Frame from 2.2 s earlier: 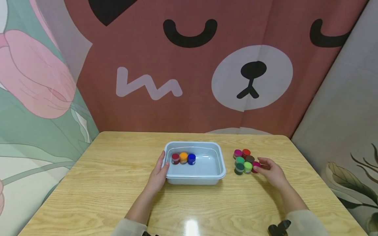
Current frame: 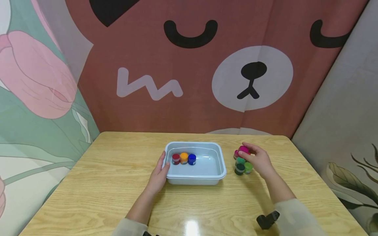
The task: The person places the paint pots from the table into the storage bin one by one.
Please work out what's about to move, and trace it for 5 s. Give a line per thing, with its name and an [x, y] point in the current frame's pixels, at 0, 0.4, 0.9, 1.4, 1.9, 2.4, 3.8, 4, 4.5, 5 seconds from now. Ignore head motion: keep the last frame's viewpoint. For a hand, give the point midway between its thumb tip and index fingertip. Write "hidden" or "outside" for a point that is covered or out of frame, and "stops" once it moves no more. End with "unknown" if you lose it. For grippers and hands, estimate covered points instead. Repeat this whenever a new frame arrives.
magenta paint pot: [243, 151] [231, 147] [216, 146] [205, 148] [201, 151] [200, 154] [200, 159] stops
right hand: [243, 147] [230, 143] [215, 143] [203, 146] [199, 150] [199, 152] [198, 152] [199, 149] [207, 145] [221, 145]

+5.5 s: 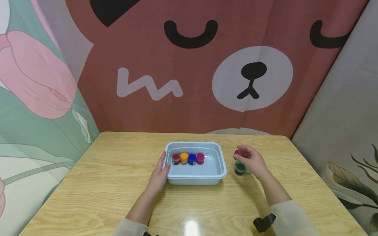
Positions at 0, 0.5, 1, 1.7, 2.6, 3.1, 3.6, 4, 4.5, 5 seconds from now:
lime green paint pot: [247, 170] [247, 170] [247, 170] [249, 167] [250, 166] [250, 161] [243, 156] [234, 152] [220, 148] [204, 149]
right hand: [238, 151] [247, 157] [250, 162] [248, 165] [251, 163] [251, 158] [245, 152] [235, 148] [219, 146] [203, 147]

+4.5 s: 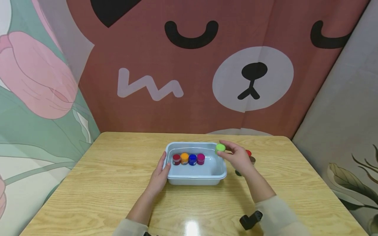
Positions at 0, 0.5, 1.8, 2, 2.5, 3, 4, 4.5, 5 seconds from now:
lime green paint pot: [220, 149] [204, 149] [180, 158] [179, 159] [177, 162] [176, 164] [175, 169] stops
right hand: [220, 147] [203, 148] [179, 157] [177, 160] [176, 163] [175, 164] [177, 160] [184, 154] [196, 151]

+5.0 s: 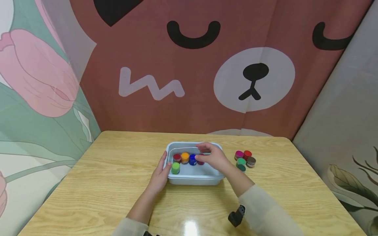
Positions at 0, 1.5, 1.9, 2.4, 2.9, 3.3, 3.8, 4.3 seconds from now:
right hand: [197, 151] [238, 159] [241, 163] [243, 167] [241, 169] [240, 169] [240, 166] [238, 160]

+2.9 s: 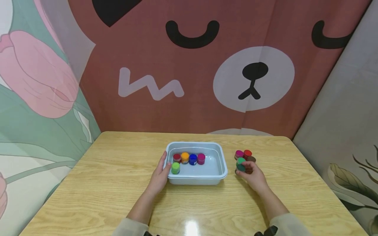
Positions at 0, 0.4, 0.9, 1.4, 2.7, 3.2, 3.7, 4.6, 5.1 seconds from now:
dark green paint pot: [240, 169] [240, 169] [240, 168] [239, 162] [211, 152] [198, 154] [189, 156] [185, 163] [185, 165]
right hand: [241, 168] [240, 169] [240, 166] [238, 159] [211, 150] [197, 152] [188, 155] [183, 164] [183, 167]

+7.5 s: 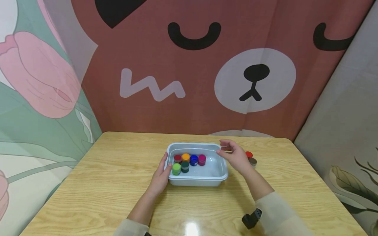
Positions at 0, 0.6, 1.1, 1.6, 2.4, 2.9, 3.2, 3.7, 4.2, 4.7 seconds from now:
brown paint pot: [252, 163] [252, 163] [252, 163] [252, 163] [253, 162] [255, 162] [256, 160] [247, 153] [235, 149] [217, 148]
right hand: [220, 146] [244, 148] [254, 152] [255, 157] [254, 160] [256, 159] [256, 156] [246, 149] [234, 147] [216, 145]

